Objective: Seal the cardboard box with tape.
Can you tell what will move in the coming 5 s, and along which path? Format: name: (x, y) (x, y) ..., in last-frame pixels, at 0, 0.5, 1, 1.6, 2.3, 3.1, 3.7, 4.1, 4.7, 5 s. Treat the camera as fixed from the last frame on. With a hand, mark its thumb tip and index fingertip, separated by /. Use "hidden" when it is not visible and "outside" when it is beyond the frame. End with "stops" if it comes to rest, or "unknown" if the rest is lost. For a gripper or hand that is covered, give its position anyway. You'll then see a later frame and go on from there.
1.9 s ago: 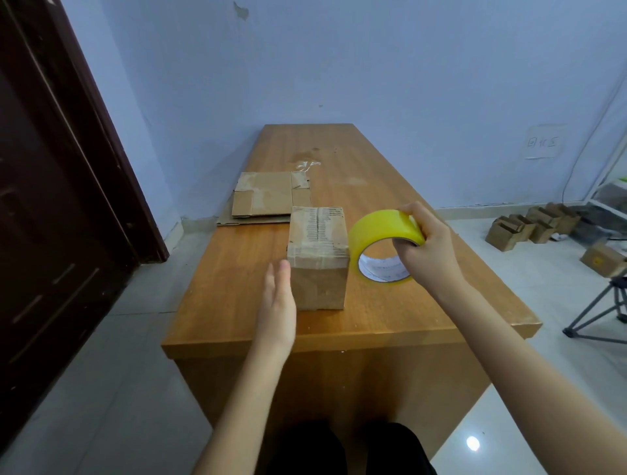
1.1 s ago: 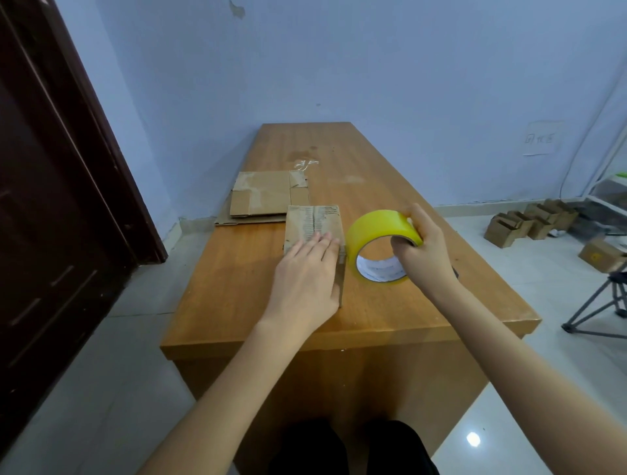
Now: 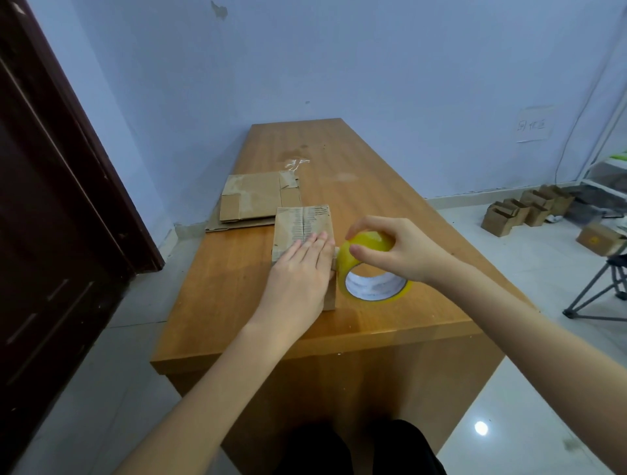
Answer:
small cardboard box: (304, 251) (303, 251) (304, 252) (301, 249) (291, 250) stops
yellow tape roll: (374, 266) (387, 280) (400, 284) (387, 273) (358, 275) stops
left hand: (316, 280)/(322, 244) (324, 273)/(324, 238) (323, 275)/(324, 240) (319, 275)/(321, 240) (315, 253)/(319, 216) (314, 252)/(318, 215) (313, 255)/(319, 216) (313, 287)/(312, 237) (303, 264)/(317, 210) (309, 266)/(320, 212)
right hand: (349, 243)/(346, 239) (347, 265)/(354, 247) (349, 270)/(373, 257) (367, 225)/(357, 218) (321, 271)/(334, 260) (314, 294)/(322, 238) (327, 254)/(333, 209) (300, 219)/(319, 219) (322, 217)/(308, 228) (314, 226)/(314, 228)

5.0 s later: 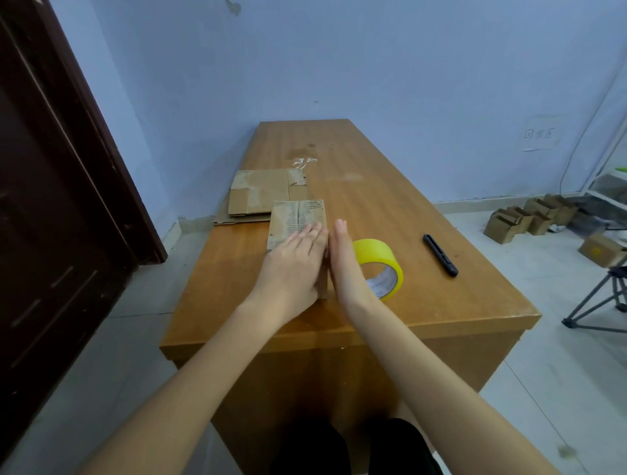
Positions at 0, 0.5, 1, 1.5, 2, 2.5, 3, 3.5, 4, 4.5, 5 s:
black utility knife: (441, 255) (436, 247) (420, 227) (357, 265) (348, 264) (349, 287) (410, 263) (445, 248) (433, 268) (438, 276) (444, 285)
left hand: (318, 260)/(331, 208) (321, 247)/(330, 211) (318, 246)/(331, 211) (322, 253)/(329, 215) (302, 253)/(328, 214) (299, 253)/(329, 212) (297, 253)/(328, 213) (299, 253)/(327, 211) (300, 254)/(326, 213) (304, 253)/(328, 213) (306, 253)/(326, 214)
right hand: (325, 221)/(324, 223) (422, 254)/(436, 254) (420, 240)/(420, 235) (359, 270)/(352, 281) (352, 262)/(345, 269) (358, 285)/(346, 300) (431, 267)/(402, 262) (434, 255)/(442, 255) (432, 272)/(445, 277) (324, 248)/(332, 254) (343, 254)/(330, 239)

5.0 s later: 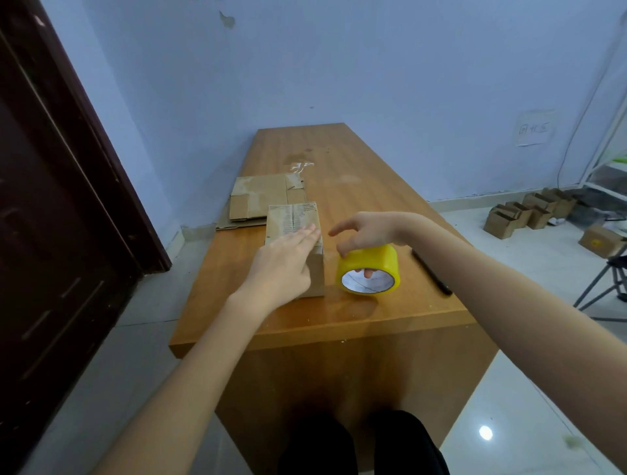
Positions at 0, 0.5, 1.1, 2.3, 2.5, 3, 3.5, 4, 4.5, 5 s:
small cardboard box: (295, 249) (295, 248) (296, 249) (302, 257) (305, 261) (305, 261) (309, 263) stops
yellow tape roll: (368, 268) (372, 275) (412, 270) (394, 281) stops
left hand: (304, 251)/(320, 214) (306, 251)/(321, 214) (314, 245)/(323, 213) (296, 269)/(275, 246) (276, 263)/(264, 245) (266, 261)/(275, 241) (284, 270)/(286, 247) (294, 268)/(286, 252) (295, 281)/(286, 253) (296, 244)/(288, 256)
right hand: (338, 251)/(326, 238) (336, 249)/(336, 252) (365, 250)/(374, 260) (314, 265)/(331, 237) (335, 255)/(325, 249) (349, 260)/(337, 231) (341, 263)/(330, 249) (325, 266)/(330, 257) (327, 276)/(330, 252) (322, 238)/(332, 253)

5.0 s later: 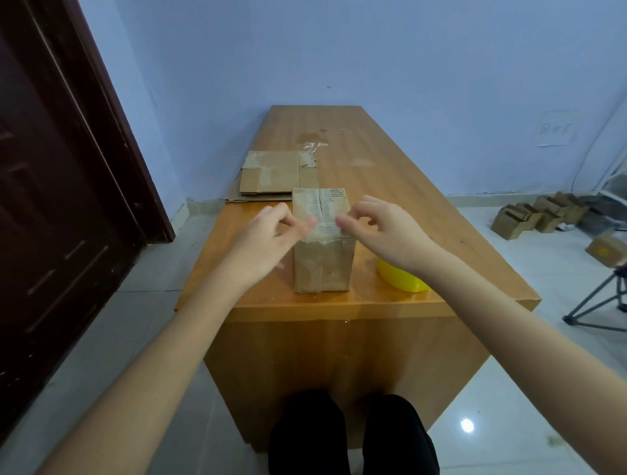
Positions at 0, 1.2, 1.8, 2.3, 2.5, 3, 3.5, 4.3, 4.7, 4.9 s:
small cardboard box: (322, 240) (323, 239) (325, 238) (326, 239) (324, 238) (311, 237) (332, 238) (339, 237) stops
yellow tape roll: (406, 266) (406, 266) (406, 266) (406, 266) (406, 266) (406, 266) (406, 266) (406, 266) (414, 263) (431, 236)
left hand: (312, 217)/(301, 230) (299, 237)/(305, 227) (301, 237)/(305, 224) (316, 239)/(306, 229) (311, 237)/(304, 220) (258, 208)/(261, 215) (309, 193)/(307, 187) (348, 245)/(336, 217) (321, 234)/(325, 226) (314, 234)/(321, 224)
right hand: (338, 214)/(345, 231) (344, 237)/(344, 231) (351, 235)/(343, 229) (335, 176)/(332, 174) (318, 192)/(327, 183) (348, 209)/(343, 198) (358, 219)/(368, 234) (395, 272)/(412, 225) (394, 285)/(413, 228) (419, 249)/(419, 212)

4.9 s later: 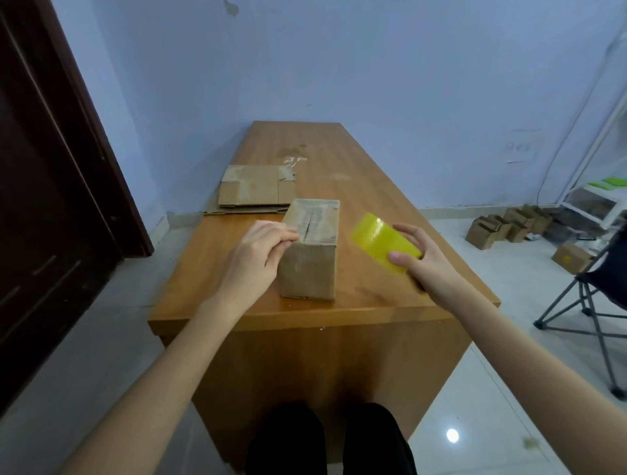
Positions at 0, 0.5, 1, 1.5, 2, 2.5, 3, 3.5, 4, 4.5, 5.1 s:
yellow tape roll: (386, 244) (355, 222) (346, 220) (353, 201) (344, 204) (383, 181) (371, 196) (377, 186) (344, 187) (350, 207) (373, 236)
left hand: (287, 245)/(294, 236) (287, 222)/(307, 230) (300, 217)/(301, 224) (306, 193)/(302, 212) (297, 186)/(286, 204) (297, 175)/(283, 199) (253, 164)/(293, 214) (264, 178)/(291, 208) (276, 184)/(267, 209) (279, 201)/(268, 223) (265, 218)/(254, 235)
right hand: (384, 258)/(387, 224) (368, 215)/(351, 207) (364, 211)/(350, 206) (367, 183)/(371, 183) (330, 229)/(356, 194) (411, 186)/(408, 172) (399, 203)/(394, 182) (402, 194)/(398, 177) (372, 192)/(373, 177) (378, 207)/(373, 188) (364, 219)/(357, 217)

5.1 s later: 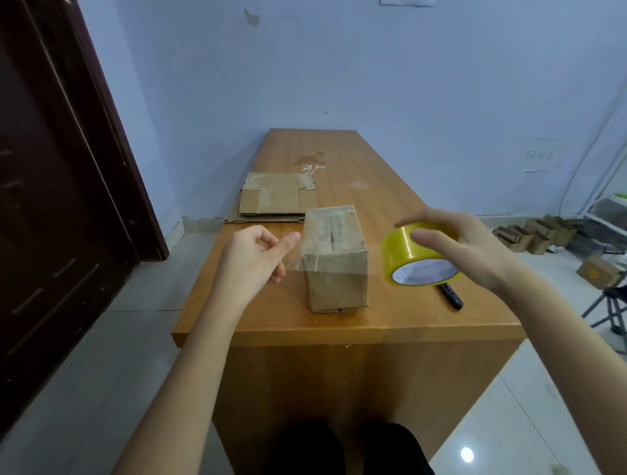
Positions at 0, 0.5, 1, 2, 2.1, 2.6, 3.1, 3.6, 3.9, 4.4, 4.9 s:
small cardboard box: (335, 259) (335, 259) (335, 259) (335, 259) (335, 259) (337, 259) (335, 256) (330, 256) (329, 257) (321, 249) (316, 248)
yellow tape roll: (422, 255) (423, 246) (420, 244) (415, 261) (416, 263) (409, 266) (403, 266) (399, 265) (397, 269) (386, 273) (392, 275)
left hand: (295, 230)/(282, 247) (292, 226)/(280, 245) (290, 229)/(280, 248) (308, 248)/(316, 273) (308, 256)/(316, 283) (334, 273)/(307, 248) (348, 284)/(323, 253) (361, 280)/(350, 224) (356, 251)/(347, 219) (343, 261)/(349, 207) (331, 276)/(345, 218)
right hand: (404, 234)/(393, 231) (387, 213)/(401, 224) (384, 210)/(398, 221) (365, 244)/(397, 241) (367, 244)/(399, 243) (363, 242)/(391, 249) (358, 241)/(385, 249) (360, 243)/(387, 247) (361, 243)/(392, 249) (360, 230)/(379, 262) (370, 241)/(396, 255)

